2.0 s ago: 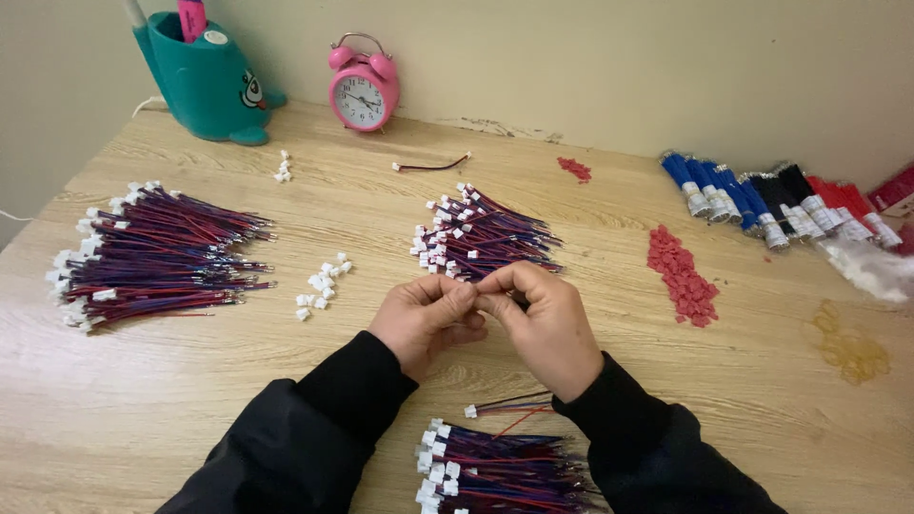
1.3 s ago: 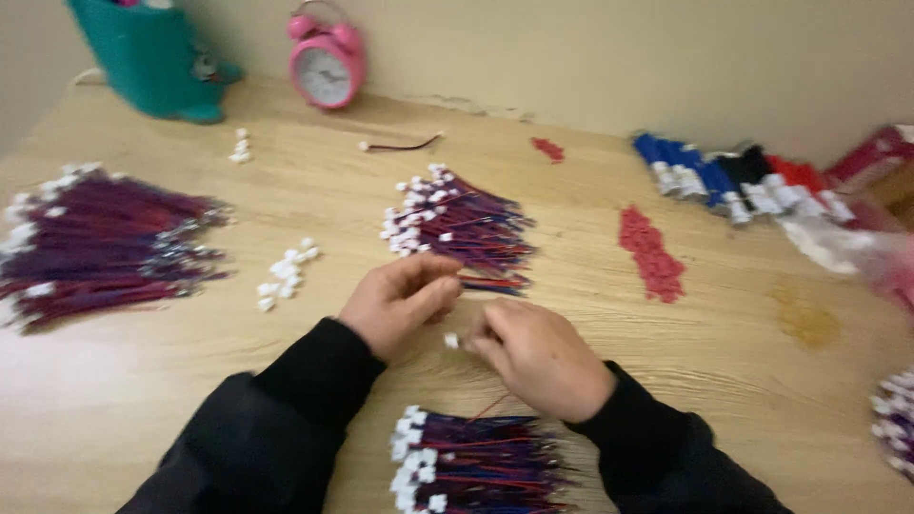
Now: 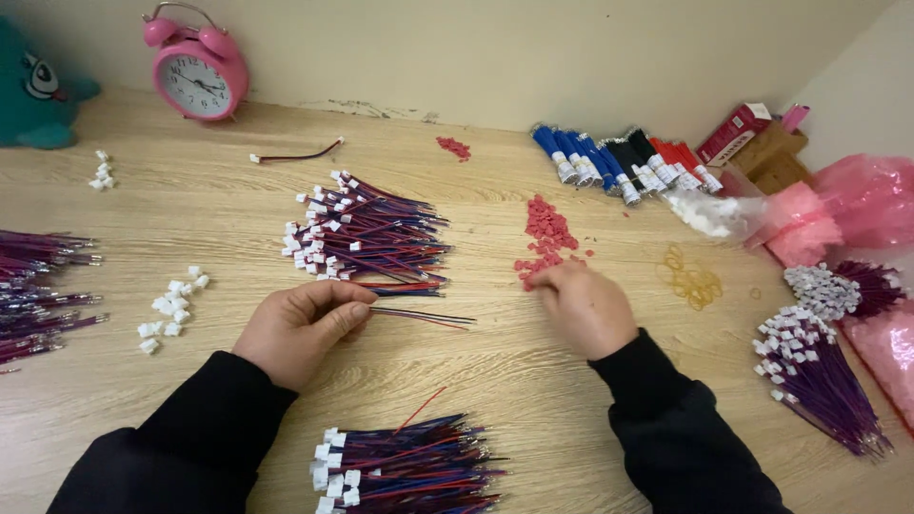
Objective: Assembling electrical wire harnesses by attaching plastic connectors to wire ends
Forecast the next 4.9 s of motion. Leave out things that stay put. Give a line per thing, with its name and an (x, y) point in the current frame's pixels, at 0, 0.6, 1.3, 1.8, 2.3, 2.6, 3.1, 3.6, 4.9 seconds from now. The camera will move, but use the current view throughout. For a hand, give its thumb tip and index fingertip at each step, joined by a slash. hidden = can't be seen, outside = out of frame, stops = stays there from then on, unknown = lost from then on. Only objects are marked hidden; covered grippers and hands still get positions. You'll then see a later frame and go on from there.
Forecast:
wire harness with white connector: (407, 313) (409, 314) (384, 278) (354, 280) (351, 280) (360, 287) (354, 289) (354, 295) (390, 294)
small red plastic clip: hidden (511, 297) (393, 284) (338, 284) (342, 287) (344, 288) (340, 293) hidden hidden
left hand: (366, 308)/(371, 298) (366, 309)/(371, 297) (352, 286)/(357, 276) (346, 279)/(338, 256) (347, 286)/(341, 257) (346, 287)/(339, 257) (348, 291)/(343, 264) (345, 294)/(338, 258) (336, 279)/(334, 257)
right hand: (542, 293)/(531, 284) (516, 302)/(516, 296) (399, 292)/(395, 272) (347, 281)/(338, 275) (345, 295)/(339, 289) (341, 295)/(341, 281) (340, 296)/(340, 288) (355, 297)/(344, 290) (352, 434)/(372, 420)

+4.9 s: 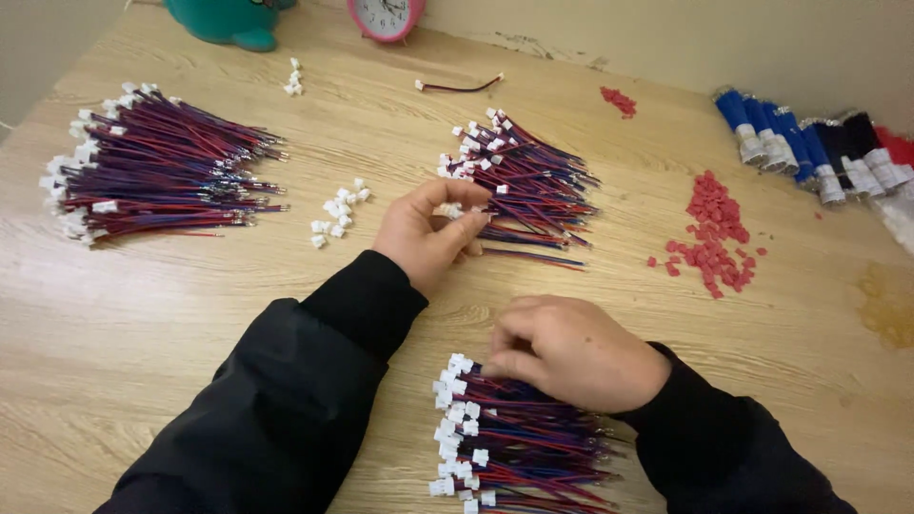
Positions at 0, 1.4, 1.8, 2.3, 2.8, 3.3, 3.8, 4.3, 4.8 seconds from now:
wire harness with white connector: (488, 373) (523, 256) (524, 257) (543, 271) (525, 244) (504, 225) (506, 224) (516, 232) (509, 233)
small red plastic clip: hidden hidden (643, 258) (608, 245) (563, 228) (522, 219) (505, 228) (513, 226) hidden
left hand: (485, 216)/(487, 193) (482, 220)/(485, 213) (490, 224)/(490, 216) (510, 241)/(513, 233) (497, 229)/(496, 222) (490, 216)/(486, 212) (494, 216)/(491, 204) (497, 222)/(494, 204) (499, 227)/(495, 202)
right hand: (481, 366)/(500, 359) (652, 261)/(647, 249) (648, 259)/(657, 263) (676, 230)/(686, 233) (566, 243)/(566, 223) (519, 228)/(518, 208) (507, 231)/(503, 216) (508, 237)/(517, 220) (506, 243)/(505, 228)

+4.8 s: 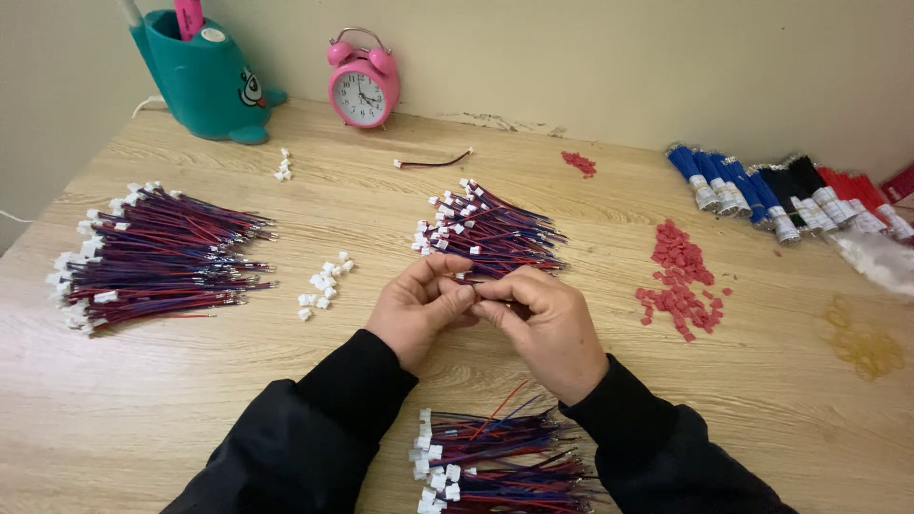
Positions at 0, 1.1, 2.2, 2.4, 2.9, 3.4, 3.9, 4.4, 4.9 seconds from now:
wire harness with white connector: hidden hidden hidden (462, 413) (485, 339) (486, 317) (500, 325) (478, 300) (484, 305)
small red plastic clip: hidden hidden hidden hidden hidden (645, 310) (640, 313) (470, 306) (469, 318)
left hand: (472, 289)/(468, 266) (478, 297)/(477, 279) (456, 281)/(445, 261) (452, 284)/(438, 259) (473, 350)/(482, 333) (459, 314)/(463, 302) (471, 316)/(472, 304) (452, 300)/(456, 291) (448, 300)/(451, 292)
right hand: (476, 306)/(474, 292) (482, 306)/(483, 293) (455, 385)/(460, 375) (458, 436)/(473, 421) (499, 357)/(498, 350) (649, 315)/(660, 313) (643, 305)/(644, 299) (480, 324)/(474, 295) (466, 325)/(466, 312)

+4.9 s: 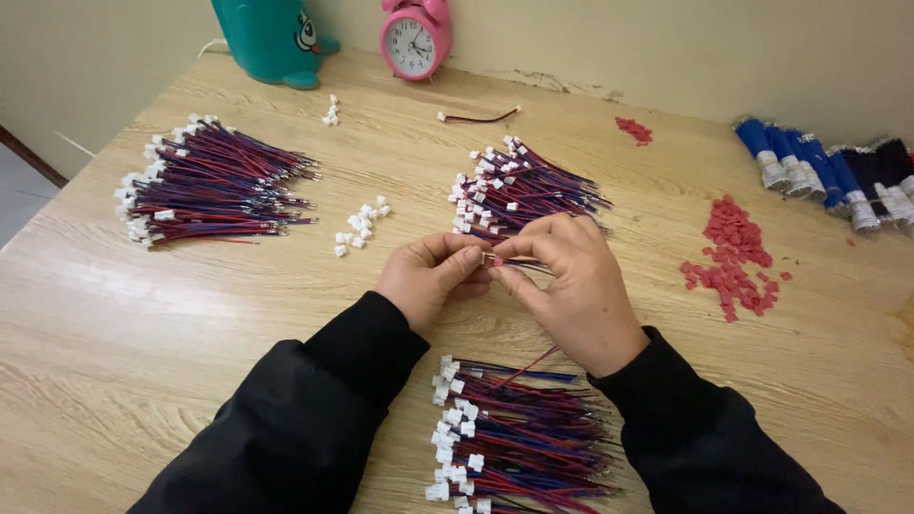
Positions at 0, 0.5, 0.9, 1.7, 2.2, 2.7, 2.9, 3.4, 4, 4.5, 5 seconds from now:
wire harness with white connector: (514, 263) (512, 268) (514, 271) (497, 268) (524, 259) (524, 259) (524, 259) (524, 259) (524, 259) hidden hidden
wire harness with white connector: hidden hidden hidden hidden (490, 366) (509, 288) (514, 282) (520, 273) (519, 274) (522, 269) (512, 262)
small red plastic clip: hidden hidden hidden hidden hidden hidden hidden (677, 281) (666, 282) (593, 244) (503, 238)
left hand: (479, 251)/(482, 244) (485, 256)/(482, 239) (489, 259)/(483, 234) (501, 277)/(503, 243) (492, 259)/(487, 224) (501, 287)/(504, 273) (478, 266)/(484, 254) (480, 257)/(484, 244) (480, 261)/(485, 248) (478, 255)/(486, 244) (481, 252)/(484, 238)
right hand: (494, 268)/(494, 255) (491, 268)/(486, 255) (491, 270)/(486, 259) (491, 278)/(491, 269) (486, 375)/(493, 359) (517, 298)/(521, 297) (628, 254)/(632, 252) (671, 284)/(692, 279) (665, 288)/(674, 278) (596, 250)/(592, 237) (505, 243)/(507, 232)

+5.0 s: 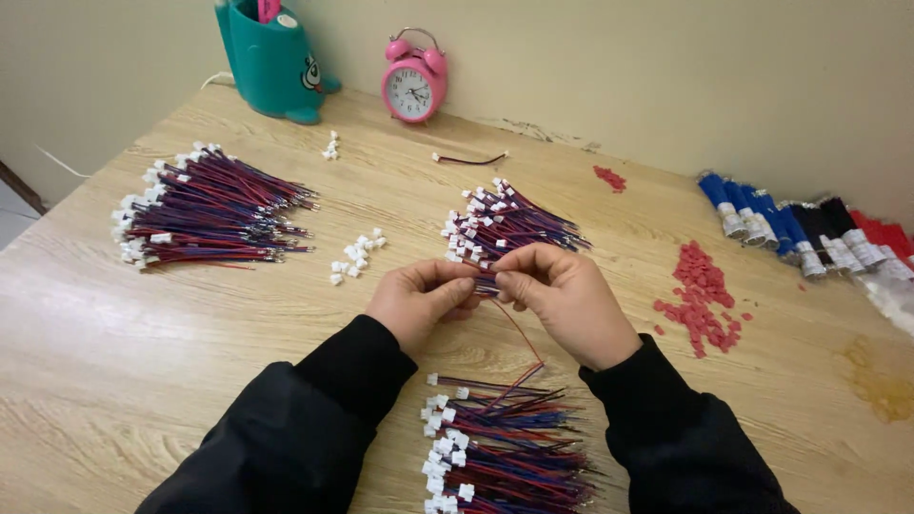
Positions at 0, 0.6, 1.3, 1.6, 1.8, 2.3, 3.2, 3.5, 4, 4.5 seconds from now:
wire harness with white connector: (497, 296) (490, 287) (486, 288) (485, 288) (477, 286) (478, 299) (510, 294) stops
wire harness with white connector: hidden hidden hidden hidden hidden hidden (477, 393) (483, 346) (507, 318) (507, 316)
small red plastic clip: (494, 273) (477, 281) hidden hidden hidden hidden hidden hidden hidden hidden
right hand: (496, 278)/(497, 267) (480, 293)/(467, 263) (473, 295)/(472, 279) (472, 299)/(471, 283) (481, 293)/(474, 281) (478, 302)/(478, 293) (474, 389)/(487, 380) (495, 346)/(508, 341) (657, 321)/(669, 319) (651, 327)/(660, 328)

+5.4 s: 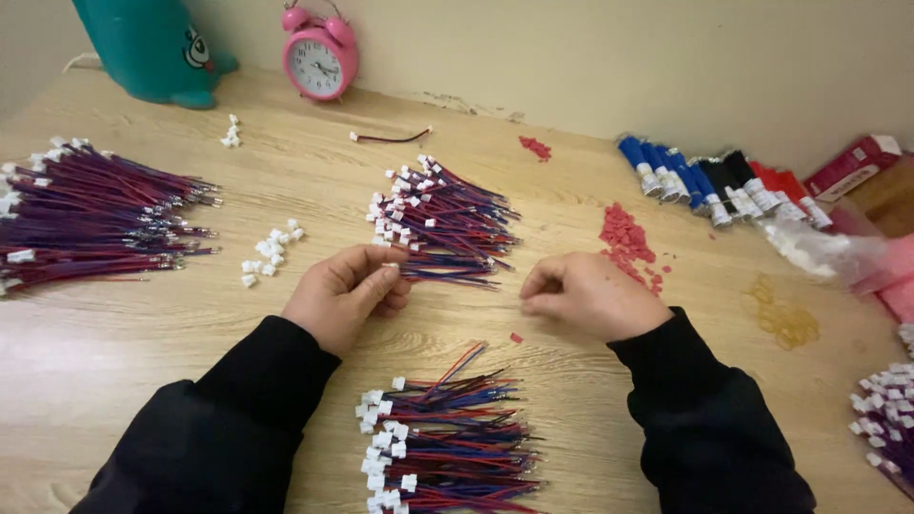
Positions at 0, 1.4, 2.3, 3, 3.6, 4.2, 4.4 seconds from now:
wire harness with white connector: (436, 276) (393, 251) (390, 259) (389, 252) stops
small red plastic clip: (516, 337) (387, 248) (383, 259) (384, 250) (382, 253) hidden hidden
left hand: (393, 272)/(403, 256) (385, 255)/(384, 243) (378, 256)/(374, 232) (376, 251)/(380, 239) (378, 246)/(386, 253) (372, 248)/(385, 249) (381, 255)/(390, 251)
right hand: (530, 312)/(526, 299) (391, 261)/(385, 246) (386, 270)/(380, 255) (379, 257)/(376, 244) (375, 260)/(375, 244) (377, 260)/(374, 247) (383, 259)/(379, 249)

